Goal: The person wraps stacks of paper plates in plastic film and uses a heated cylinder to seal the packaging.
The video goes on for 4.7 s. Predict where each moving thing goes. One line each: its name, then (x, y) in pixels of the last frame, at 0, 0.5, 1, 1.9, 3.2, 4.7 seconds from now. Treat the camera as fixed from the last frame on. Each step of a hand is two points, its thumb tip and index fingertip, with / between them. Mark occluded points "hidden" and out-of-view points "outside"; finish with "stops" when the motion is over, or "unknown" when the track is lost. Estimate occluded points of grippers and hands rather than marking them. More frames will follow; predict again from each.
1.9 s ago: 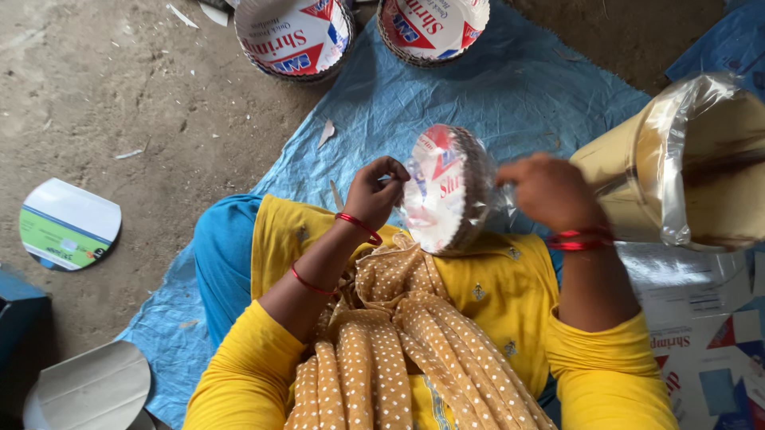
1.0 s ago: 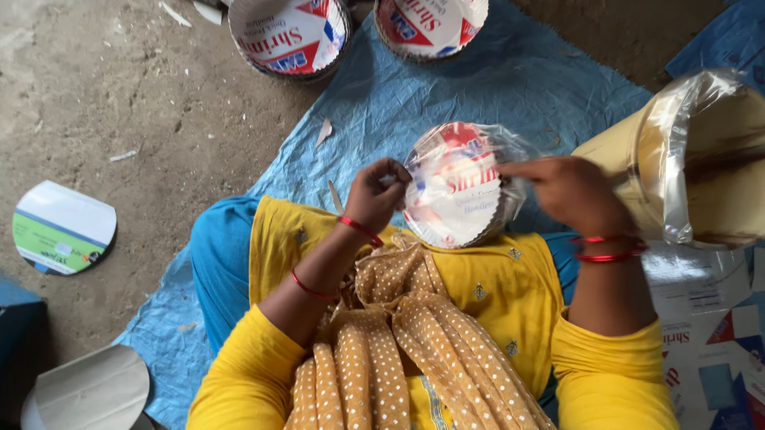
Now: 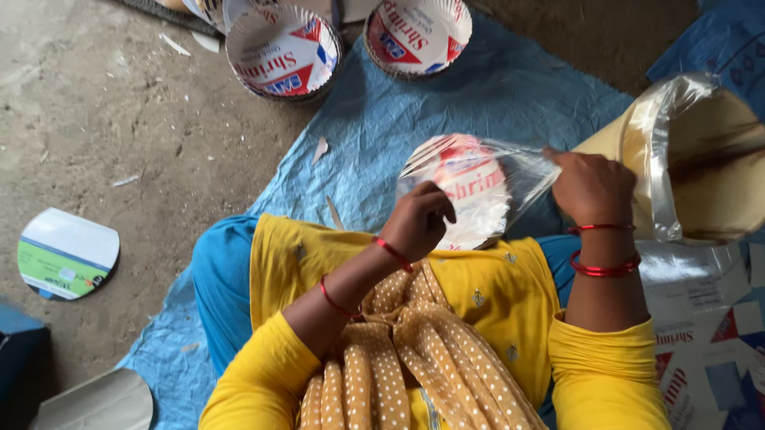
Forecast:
stack of printed paper plates: (459, 191) (447, 199) (493, 187) (432, 193) (415, 234) (401, 239)
clear plastic bag: (493, 177) (491, 192) (519, 178) (449, 172) (415, 212) (379, 219)
left hand: (434, 216)/(449, 219) (438, 218)/(463, 215) (411, 210)/(410, 211) (469, 122)/(464, 116) (405, 207)/(397, 208) (380, 243)/(383, 253)
right hand: (568, 173)/(549, 157) (566, 186)/(543, 177) (629, 167)/(622, 176) (479, 193)/(480, 193) (423, 212)/(415, 209) (395, 246)/(387, 241)

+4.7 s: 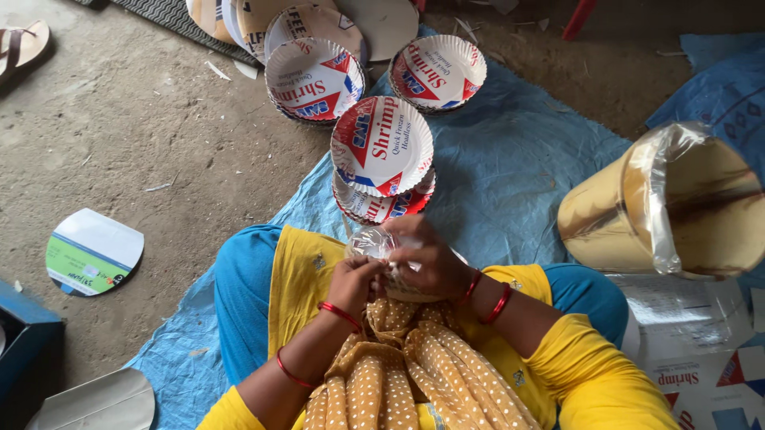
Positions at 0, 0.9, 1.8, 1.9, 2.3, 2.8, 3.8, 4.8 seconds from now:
stack of printed paper plates: (400, 265) (410, 270) (545, 129) (542, 110) stops
clear plastic bag: (380, 245) (389, 252) (545, 129) (542, 110) stops
clear plastic bag: hidden hidden hidden hidden (661, 176) (428, 200) (457, 220) (460, 200)
left hand: (383, 260)/(385, 271) (375, 262)/(374, 263) (391, 230)/(393, 227) (392, 237)/(393, 233) (393, 235)/(394, 232) (399, 219)/(405, 209) (437, 230)/(448, 217) (416, 217)/(415, 200)
right hand: (399, 258)/(392, 253) (403, 241)/(404, 239) (610, 169)/(646, 142) (681, 169)/(698, 171) (659, 187)/(670, 192) (473, 194)/(478, 195) (496, 192)/(487, 193) (409, 233)/(421, 220)

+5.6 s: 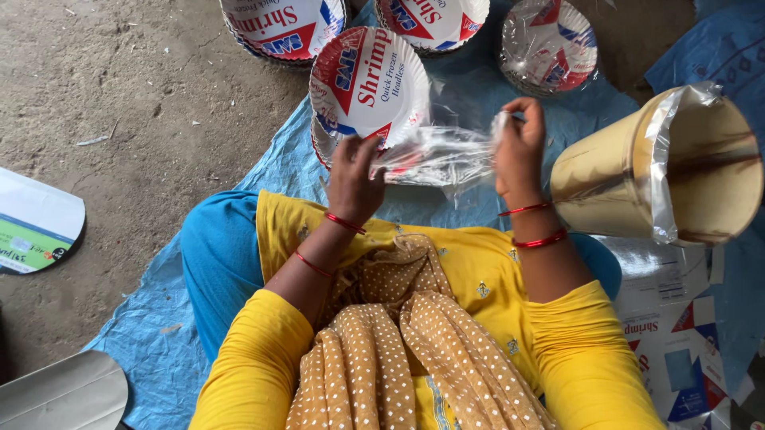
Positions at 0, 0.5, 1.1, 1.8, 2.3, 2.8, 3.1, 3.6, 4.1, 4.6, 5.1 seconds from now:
stack of printed paper plates: (369, 93) (369, 93) (369, 93) (362, 96) (364, 125) (379, 66) (605, 69) (446, 170) (423, 204) (408, 194) (428, 189)
clear plastic bag: (440, 155) (433, 174) (477, 178) (435, 197) (459, 175) (447, 182) (456, 183) (453, 183) (446, 214) (469, 204) (468, 203)
left hand: (380, 170)/(379, 141) (373, 165)/(365, 157) (427, 225)/(453, 202) (437, 257)/(438, 235) (431, 262)/(439, 253) (406, 216)/(421, 199) (412, 188)/(425, 123) (436, 193)/(459, 168) (388, 254)/(392, 253) (361, 267)/(363, 267) (352, 224)/(343, 216)
right hand: (503, 113)/(508, 106) (450, 165)/(461, 146) (459, 177)/(464, 132) (387, 153)/(388, 136) (360, 198)/(354, 174) (422, 122)/(422, 98) (661, 134)/(663, 129) (476, 191)/(479, 149) (493, 176)/(496, 183) (614, 200)/(616, 203) (604, 167)/(606, 175)

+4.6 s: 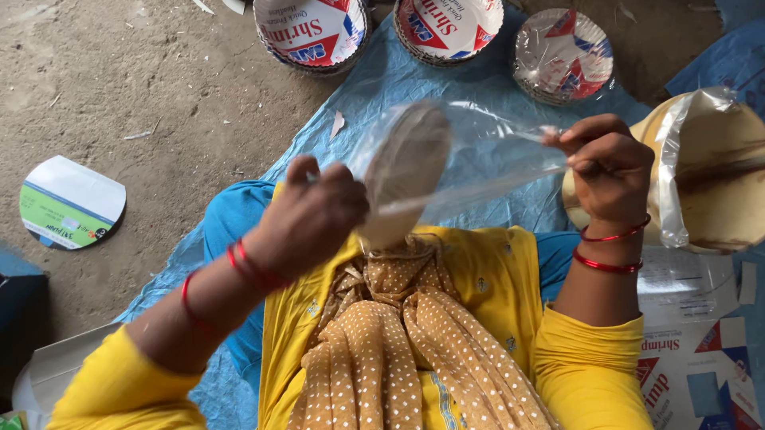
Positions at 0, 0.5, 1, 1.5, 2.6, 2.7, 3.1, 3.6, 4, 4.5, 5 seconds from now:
stack of printed paper plates: (404, 174) (437, 171) (425, 180) (442, 208) (438, 178) (429, 166) (428, 177) (445, 196) (444, 204) (411, 178) (383, 136)
clear plastic bag: (448, 161) (456, 163) (434, 146) (444, 192) (437, 172) (429, 158) (428, 171) (446, 180) (442, 196) (414, 167) (380, 130)
left hand: (353, 215)/(354, 216) (347, 174)/(339, 165) (410, 104)/(407, 109) (428, 184)/(441, 162) (415, 156)/(405, 161) (388, 142)/(373, 146) (421, 167)/(431, 169) (436, 154)/(433, 169) (425, 181)/(431, 178) (390, 153)/(391, 159) (359, 159)/(361, 144)
right hand: (575, 160)/(578, 165) (573, 143)/(575, 149) (463, 206)/(453, 205) (437, 149)/(440, 151) (464, 155)/(458, 157) (477, 142)/(472, 148) (438, 170)/(440, 171) (456, 163)/(456, 154) (441, 174)/(440, 167) (438, 148)/(447, 157) (356, 190)/(359, 155)

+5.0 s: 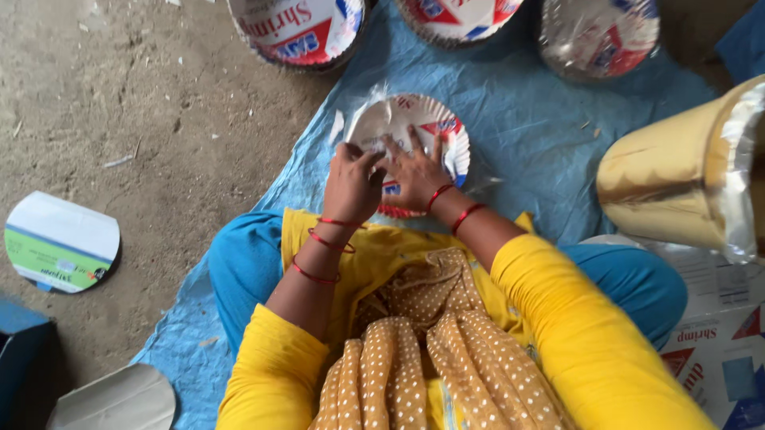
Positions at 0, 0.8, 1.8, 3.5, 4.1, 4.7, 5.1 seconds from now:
stack of printed paper plates: (409, 153) (477, 101) (567, 71) stops
clear plastic bag: (404, 143) (477, 101) (566, 74) stops
clear plastic bag: hidden hidden outside (445, 189) (433, 170) (436, 157) (436, 181)
bundle of clear plastic bags: (739, 167) (739, 167) (750, 135) (599, 195) (567, 176) (725, 191) (731, 187)
left hand: (381, 173)/(382, 155) (379, 153)/(375, 141) (386, 172)/(384, 158) (364, 162)/(361, 157) (364, 153)/(361, 152) (365, 151)/(368, 155) (409, 188)/(407, 191)
right hand: (379, 199)/(378, 157) (520, 112)/(522, 117) outside unknown

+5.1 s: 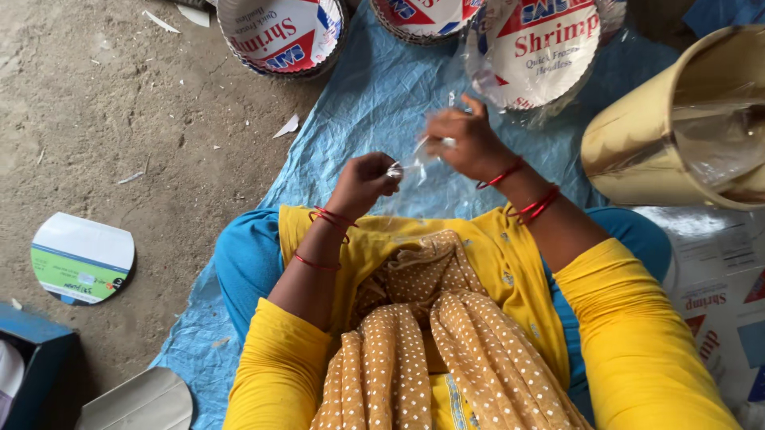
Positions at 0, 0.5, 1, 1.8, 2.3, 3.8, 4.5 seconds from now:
stack of printed paper plates: (424, 12) (424, 12) (424, 12) (424, 12) (424, 12) (509, 30) (440, 183)
clear plastic bag: (421, 161) (436, 159) (451, 134) (456, 151) (438, 180) (386, 181) (439, 161)
left hand: (396, 171)/(395, 174) (411, 177)/(401, 184) (405, 169)/(398, 178) (414, 171)/(422, 150) (396, 185)/(407, 146) (351, 159)/(356, 118) (413, 176)/(428, 129)
right hand: (426, 157)/(428, 124) (452, 135)/(463, 121) (411, 183)/(412, 181) (492, 103)/(489, 105) (480, 174)/(469, 167) (553, 92)/(557, 66) (461, 220)/(458, 192)

